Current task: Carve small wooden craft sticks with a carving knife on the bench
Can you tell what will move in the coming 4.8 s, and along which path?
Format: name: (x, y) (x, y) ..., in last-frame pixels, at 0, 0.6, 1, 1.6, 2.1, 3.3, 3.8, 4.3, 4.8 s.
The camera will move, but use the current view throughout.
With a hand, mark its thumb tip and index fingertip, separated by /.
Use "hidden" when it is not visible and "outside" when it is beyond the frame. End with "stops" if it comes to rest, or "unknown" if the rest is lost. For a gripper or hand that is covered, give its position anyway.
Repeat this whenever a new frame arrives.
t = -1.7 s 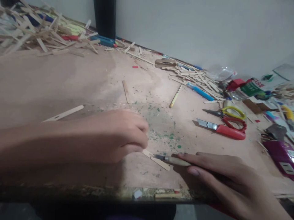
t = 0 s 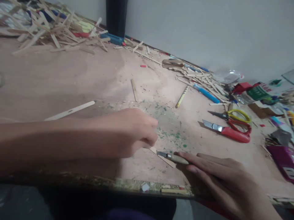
notched wooden craft stick: (160, 155) (159, 155) (160, 155) (159, 155) (159, 155) (159, 155) (158, 154) (158, 155) (151, 168)
left hand: (144, 137)/(141, 151) (143, 139)/(139, 151) (138, 138)/(135, 151) (143, 137)/(140, 152) (144, 138)/(140, 151) (144, 137)/(140, 152) (142, 137)/(139, 152) (143, 136)/(141, 151) (154, 151)/(153, 153)
right hand: (187, 164)/(171, 156) (191, 165)/(173, 156) (187, 161)/(171, 156) (187, 161)/(171, 154) (187, 163)/(171, 155) (189, 163)/(171, 155) (187, 162)/(168, 155) (184, 162)/(167, 155) (195, 160)/(178, 159)

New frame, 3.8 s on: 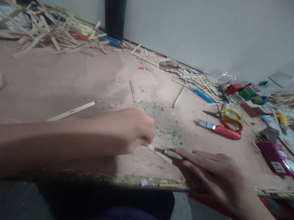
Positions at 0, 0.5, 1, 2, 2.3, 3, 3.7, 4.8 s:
wooden-handled carving knife: (180, 157) (179, 158) (186, 158) (185, 160) (183, 160) (176, 157) (175, 157) (180, 159)
notched wooden craft stick: (157, 152) (157, 153) (150, 165) (151, 153) (151, 147) (152, 148) (151, 149) (152, 151)
left hand: (141, 136)/(139, 150) (142, 135)/(140, 149) (152, 149)/(152, 151) (144, 171)/(149, 154) (153, 167)/(156, 141) (151, 171)/(158, 140) (152, 174)/(156, 142) (156, 171)/(159, 142)
right hand: (183, 158)/(166, 153) (181, 159)/(165, 153) (191, 156)/(175, 156) (186, 159)/(172, 156) (187, 161)/(172, 153) (182, 160)/(164, 148) (182, 160)/(164, 151) (185, 159)/(168, 150)

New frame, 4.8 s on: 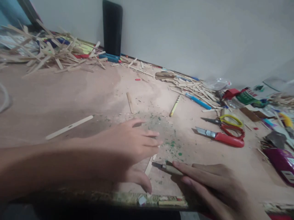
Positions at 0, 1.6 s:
wooden-handled carving knife: (179, 172) (200, 161)
notched wooden craft stick: (151, 163) (159, 170)
left hand: (155, 185)/(158, 154) (143, 163)/(136, 175)
right hand: (185, 172)/(166, 163) (200, 162)/(199, 163)

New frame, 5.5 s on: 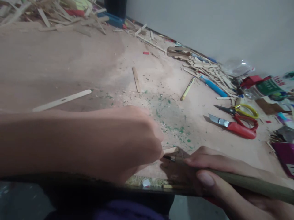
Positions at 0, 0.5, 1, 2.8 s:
wooden-handled carving knife: hidden (212, 171) (213, 172) (208, 158)
notched wooden craft stick: (165, 152) (167, 151) (166, 151) (159, 148)
left hand: (129, 159)/(124, 166) (143, 156)/(131, 164) (146, 157)/(138, 165) (142, 144)/(138, 155)

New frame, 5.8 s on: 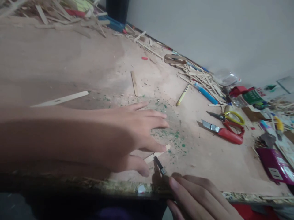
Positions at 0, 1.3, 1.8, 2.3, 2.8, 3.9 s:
left hand: (146, 169)/(163, 152) (147, 173)/(162, 150) (155, 180)/(166, 140) (157, 182)/(166, 141) (159, 184)/(168, 140) (149, 180)/(166, 144)

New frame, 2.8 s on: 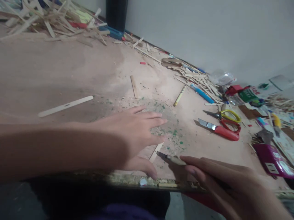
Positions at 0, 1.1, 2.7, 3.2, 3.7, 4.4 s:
wooden-handled carving knife: hidden (177, 160) hidden hidden hidden (182, 140)
notched wooden craft stick: (156, 153) (154, 151) hidden hidden (152, 136) (156, 145)
left hand: (160, 178)/(168, 138) (151, 175)/(166, 142) (147, 126)/(141, 124) unknown

